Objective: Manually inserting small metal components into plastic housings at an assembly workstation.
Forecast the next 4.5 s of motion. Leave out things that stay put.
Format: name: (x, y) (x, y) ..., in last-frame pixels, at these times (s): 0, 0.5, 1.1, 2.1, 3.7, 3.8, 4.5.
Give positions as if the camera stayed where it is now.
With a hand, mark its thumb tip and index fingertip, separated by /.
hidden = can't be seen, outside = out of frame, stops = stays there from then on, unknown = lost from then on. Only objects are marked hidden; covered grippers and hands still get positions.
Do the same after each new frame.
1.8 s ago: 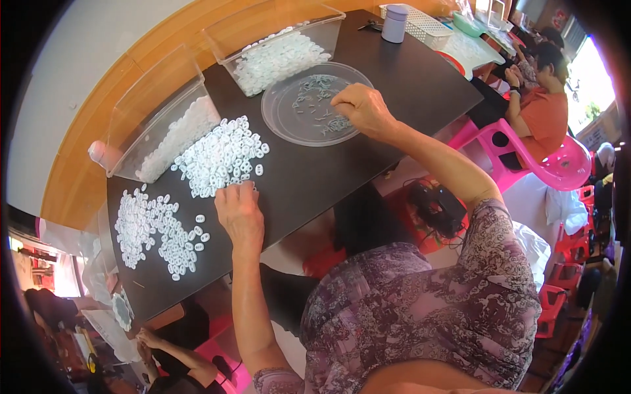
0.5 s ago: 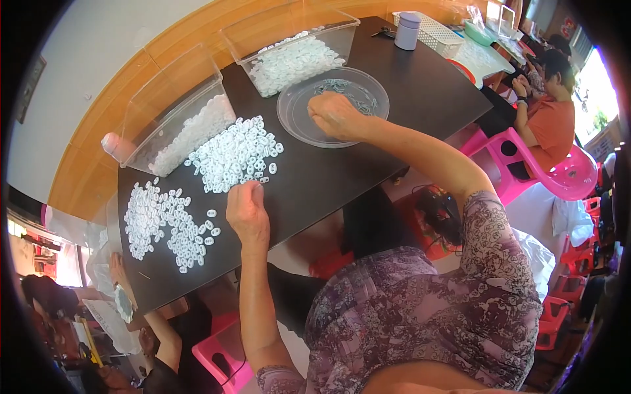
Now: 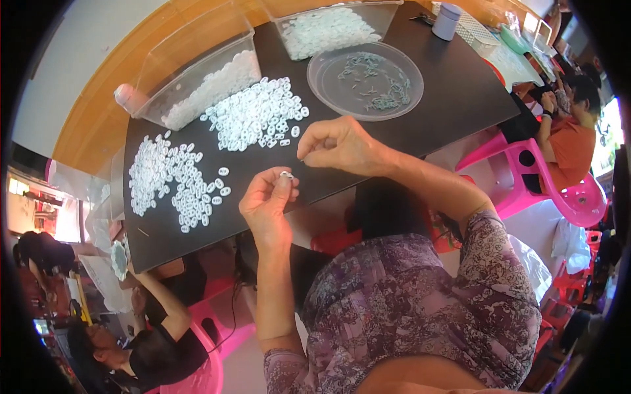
white oval plastic housing: (286, 175) (289, 188) (290, 192) (287, 194) (278, 194) stops
small metal pin: (301, 161) (295, 186) (295, 192) (292, 193) (283, 190) stops
white oval plastic housing: (295, 131) (295, 131) (295, 131) (295, 131) (295, 131) (295, 131) (309, 138)
left hand: (286, 175)/(286, 171) (290, 188)/(291, 185) (290, 192)/(292, 192) (288, 195)/(289, 191) (277, 194)/(278, 188) stops
right hand: (310, 161)/(305, 156) (299, 186)/(300, 181) (297, 192)/(298, 187) (297, 189)/(296, 187) (297, 160)/(293, 157) (299, 150)/(294, 146) (315, 138)/(307, 135)

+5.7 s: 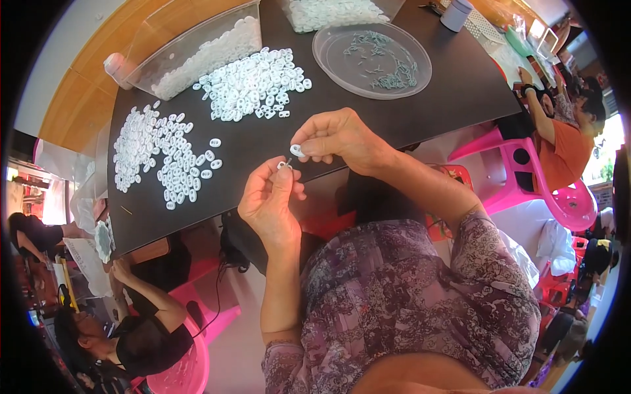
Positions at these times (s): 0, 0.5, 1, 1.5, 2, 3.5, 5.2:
white oval plastic housing: (283, 165) (289, 167) (289, 168) (292, 167) (296, 167) (298, 170) (295, 180)
white oval plastic housing: (297, 151) (297, 153) (295, 155) (294, 161) (297, 162) (298, 164) (293, 175)
left hand: (284, 165)/(282, 158) (292, 167)/(288, 159) (292, 168)/(289, 162) (296, 166)/(288, 153) (293, 165)/(291, 155) (289, 170)/(284, 158) (286, 185)/(284, 174)
right hand: (305, 148)/(298, 146) (304, 152)/(298, 148) (303, 154)/(296, 150) (304, 159)/(299, 157) (309, 163)/(301, 157) (301, 180)/(298, 155) (296, 187)/(298, 168)

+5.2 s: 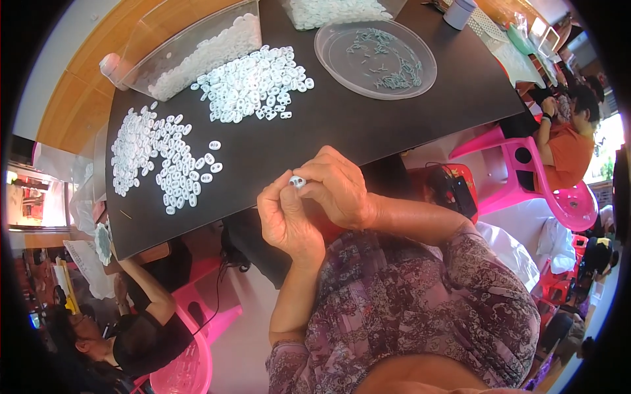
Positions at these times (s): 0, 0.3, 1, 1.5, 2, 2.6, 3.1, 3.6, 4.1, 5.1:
white oval plastic housing: (299, 184) (296, 188) (295, 191) (295, 192) (316, 131) outside hidden hidden hidden hidden
white oval plastic housing: (297, 180) (295, 182) (295, 186) (296, 189) (316, 129) outside hidden hidden hidden hidden
white oval plastic housing: (286, 114) (286, 114) (286, 114) (286, 114) (286, 114) hidden hidden hidden (298, 164) (301, 178)
small metal pin: hidden hidden hidden hidden hidden hidden hidden hidden (312, 133) (306, 175)
left hand: (289, 190)/(287, 178) (285, 194)/(283, 179) (291, 201)/(287, 184) (287, 200)/(283, 185) (277, 155)/(275, 143) (293, 130)/(298, 129) (296, 132)/(295, 127) (289, 148)/(285, 149) (288, 165)/(291, 164) (300, 176)/(299, 171)
right hand: (299, 191)/(302, 173) (300, 190)/(301, 174) (298, 193)/(301, 180) (301, 191)/(302, 185) (322, 131)/(324, 124) outside (367, 52)/(365, 52) (361, 62)/(363, 61) (323, 130)/(323, 123) (313, 177)/(310, 169)

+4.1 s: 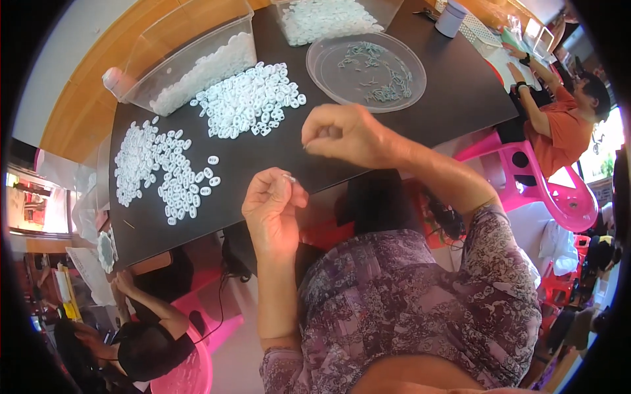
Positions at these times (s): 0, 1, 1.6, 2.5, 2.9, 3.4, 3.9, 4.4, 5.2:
white oval plastic housing: (290, 178) (294, 191) (287, 191) (278, 185) (276, 186) (276, 185) (275, 184) (273, 182) (278, 187)
small metal pin: (304, 148) (299, 188) (293, 188) (286, 180) (285, 182) (285, 180) (283, 180) (280, 177) (285, 183)
white oval plastic housing: hidden hidden hidden hidden (307, 116) (306, 117) (300, 156) (289, 178) (289, 179)
left hand: (281, 178)/(284, 178) (293, 189)/(293, 184) (288, 191)/(289, 188) (279, 184)/(279, 179) (275, 184)/(277, 180) (275, 183)/(277, 180) (276, 184)/(273, 174) (274, 183)/(272, 173) (279, 187)/(277, 179)
right hand: (314, 145)/(314, 139) (305, 190)/(303, 183) (299, 188)/(297, 183) (306, 115)/(298, 113) (319, 109)/(304, 105) (315, 120)/(315, 118) (303, 155)/(299, 149) (297, 178)/(289, 174) (294, 181)/(288, 181)

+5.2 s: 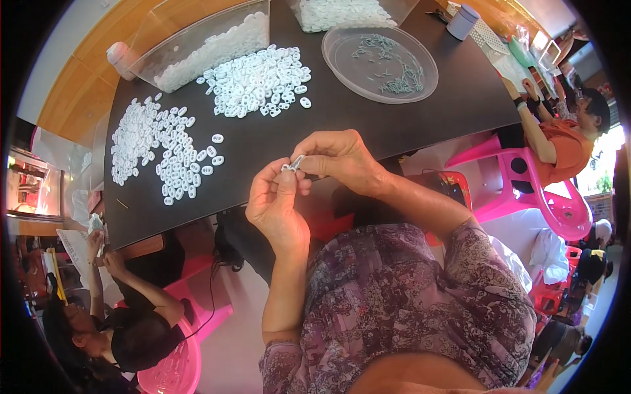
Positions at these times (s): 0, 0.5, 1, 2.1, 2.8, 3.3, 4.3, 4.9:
white oval plastic housing: (288, 168) (282, 170) (290, 171) (297, 171) (299, 170) (304, 171) (300, 179) (303, 183)
white oval plastic housing: (298, 162) (300, 155) (298, 157) (296, 165) (295, 165) (302, 165) (298, 174) (302, 177)
left hand: (287, 169)/(285, 161) (281, 171)/(279, 162) (289, 173)/(287, 165) (296, 171)/(291, 160) (289, 166)/(287, 159) (297, 171)/(293, 158) (289, 181)/(290, 169) (291, 183)/(292, 173)
right hand: (304, 163)/(297, 164) (303, 154)/(296, 152) (303, 154)/(296, 152) (306, 162)/(302, 163) (309, 173)/(297, 158) (314, 177)/(305, 159) (309, 184)/(304, 165) (311, 187)/(304, 168)

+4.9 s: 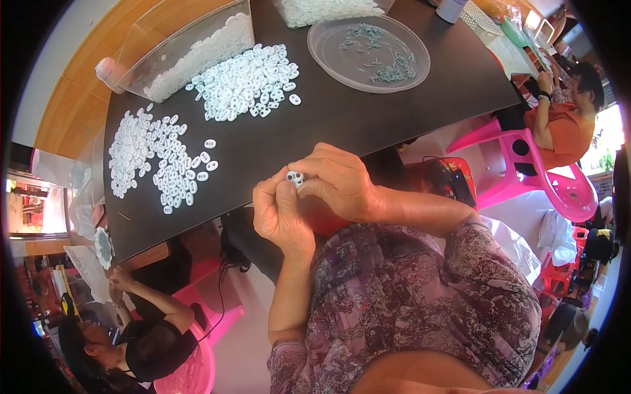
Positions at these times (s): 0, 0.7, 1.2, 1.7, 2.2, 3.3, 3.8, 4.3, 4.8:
left hand: (284, 183)/(285, 173) (286, 189)/(285, 174) (286, 192)/(285, 178) (286, 190)/(286, 176) (292, 191)/(285, 174) stops
right hand: (305, 185)/(295, 166) (305, 187)/(296, 167) (302, 193)/(295, 172) (301, 191)/(294, 171) (302, 180)/(294, 172) (305, 181)/(296, 175) (303, 183)/(298, 178) stops

